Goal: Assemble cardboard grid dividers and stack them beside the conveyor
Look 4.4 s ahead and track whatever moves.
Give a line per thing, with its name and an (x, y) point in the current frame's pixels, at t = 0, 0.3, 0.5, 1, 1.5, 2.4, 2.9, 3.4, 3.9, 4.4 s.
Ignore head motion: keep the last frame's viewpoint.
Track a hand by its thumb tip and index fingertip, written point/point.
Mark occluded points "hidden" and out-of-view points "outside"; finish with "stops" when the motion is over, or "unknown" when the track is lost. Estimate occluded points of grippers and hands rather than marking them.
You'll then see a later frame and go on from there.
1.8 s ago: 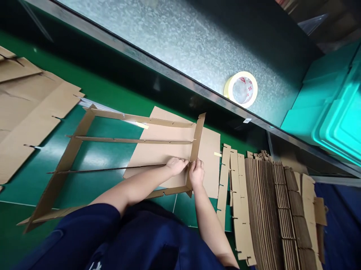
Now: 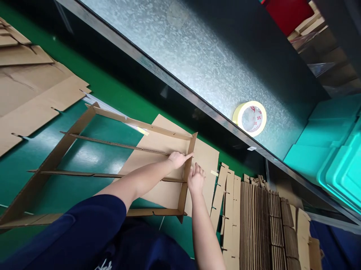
cardboard grid divider: (116, 165) (116, 163) (116, 164) (116, 163) (117, 162) (120, 161) (129, 169) (129, 176) (123, 171) (103, 189)
short slotted cardboard strip: (38, 114) (38, 114) (38, 114) (38, 114) (38, 114) (38, 114) (38, 114) (38, 114) (32, 114) (120, 189)
left hand: (181, 160)/(193, 154) (185, 145)/(191, 138) (175, 136)/(180, 135) (175, 136)/(179, 136) (182, 138)/(192, 136) (172, 139)/(178, 130) (74, 168)/(75, 154) (38, 173)/(40, 156) outside (19, 217)/(34, 209)
right hand: (192, 167)/(195, 163) (193, 153)/(198, 147) (192, 153)/(195, 145) (192, 155)/(195, 145) (191, 155)/(194, 147) (199, 157)/(202, 151) (181, 174)/(186, 167) (178, 190)/(186, 178) (157, 193)/(165, 178) (143, 225)/(156, 215)

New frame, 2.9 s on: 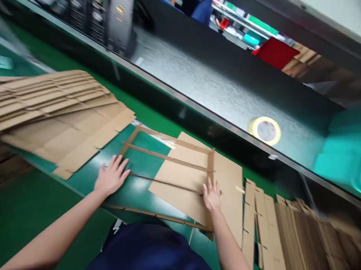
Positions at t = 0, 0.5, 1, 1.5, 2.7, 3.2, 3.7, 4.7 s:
cardboard grid divider: (164, 176) (165, 182) (163, 176) (156, 183) (153, 178) (154, 178) (155, 173) (156, 174)
short slotted cardboard strip: (97, 143) (97, 143) (103, 134) (156, 194) (195, 180) (192, 183) (191, 183) (190, 186)
left hand: (129, 172)/(128, 161) (112, 172)/(112, 160) (75, 159)/(66, 149) (111, 196)/(121, 190) (139, 198)/(140, 183) stops
right hand: (206, 186)/(210, 180) (205, 202)/(212, 190) (190, 197)/(195, 185) (186, 216)/(193, 213) (190, 196)/(191, 199) (192, 187)/(197, 182) (193, 169)/(199, 162) (189, 160)/(197, 155)

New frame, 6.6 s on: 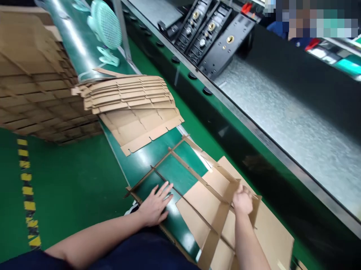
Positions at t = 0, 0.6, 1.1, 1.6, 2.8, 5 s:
cardboard grid divider: (195, 206) (197, 200) (201, 221) (201, 221) (190, 196) (189, 192)
short slotted cardboard strip: (153, 136) (153, 132) (171, 149) (189, 228) (201, 201) (169, 177)
short slotted cardboard strip: hidden hidden (148, 130) (148, 130) (148, 130) (147, 121)
left hand: (169, 212)/(173, 195) (144, 153)/(142, 144) (135, 174)/(137, 159) (156, 193)/(166, 180) (155, 192)/(163, 176) (137, 134)/(138, 122)

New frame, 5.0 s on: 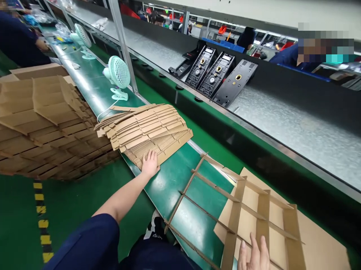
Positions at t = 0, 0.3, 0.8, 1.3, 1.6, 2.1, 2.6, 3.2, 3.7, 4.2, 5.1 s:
cardboard grid divider: (234, 221) (228, 227) (228, 227) (226, 223) (226, 221) (228, 218) (226, 215) (225, 216) (225, 216) (228, 219) (230, 215)
short slotted cardboard strip: (168, 149) (184, 165) (202, 180) (225, 204) (218, 210) (214, 206) (212, 205) (214, 203) (211, 204) (210, 207) (209, 210)
left hand: (161, 164)/(160, 152) (175, 184)/(173, 166) (189, 214)/(197, 213) (189, 220)/(193, 205) (189, 223)/(192, 206) (189, 224)/(192, 208) (189, 226)/(191, 209) stops
right hand: (243, 244)/(254, 232) (224, 230)/(231, 216) (202, 204)/(199, 202) (222, 217)/(225, 209) (213, 221)/(219, 218) (209, 217)/(212, 210) (209, 216)/(212, 210) (209, 216)/(216, 208) (209, 208)/(214, 206) (210, 185)/(218, 180) (217, 171)/(224, 166)

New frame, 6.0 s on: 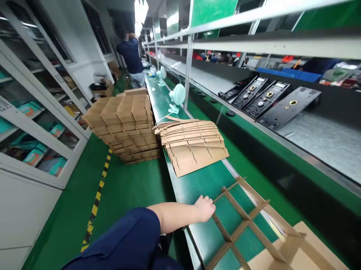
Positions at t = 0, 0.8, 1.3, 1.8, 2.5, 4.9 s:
cardboard grid divider: (265, 240) (186, 167) (104, 105) (116, 98) (105, 95) hidden
left hand: (207, 216)/(211, 210) (134, 153)/(138, 154) (81, 115)/(84, 115) (89, 102)/(90, 102) (113, 118)/(114, 116) (210, 178)/(210, 172)

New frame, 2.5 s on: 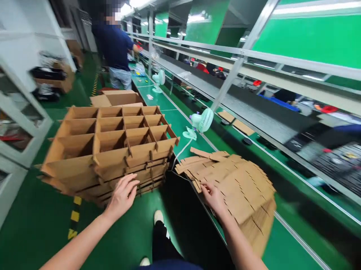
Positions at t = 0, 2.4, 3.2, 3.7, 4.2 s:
short slotted cardboard strip: hidden (275, 262) outside outside outside
left hand: (135, 187)/(139, 182) (286, 257)/(278, 242) outside outside outside
right hand: (201, 183)/(198, 183) outside outside outside outside

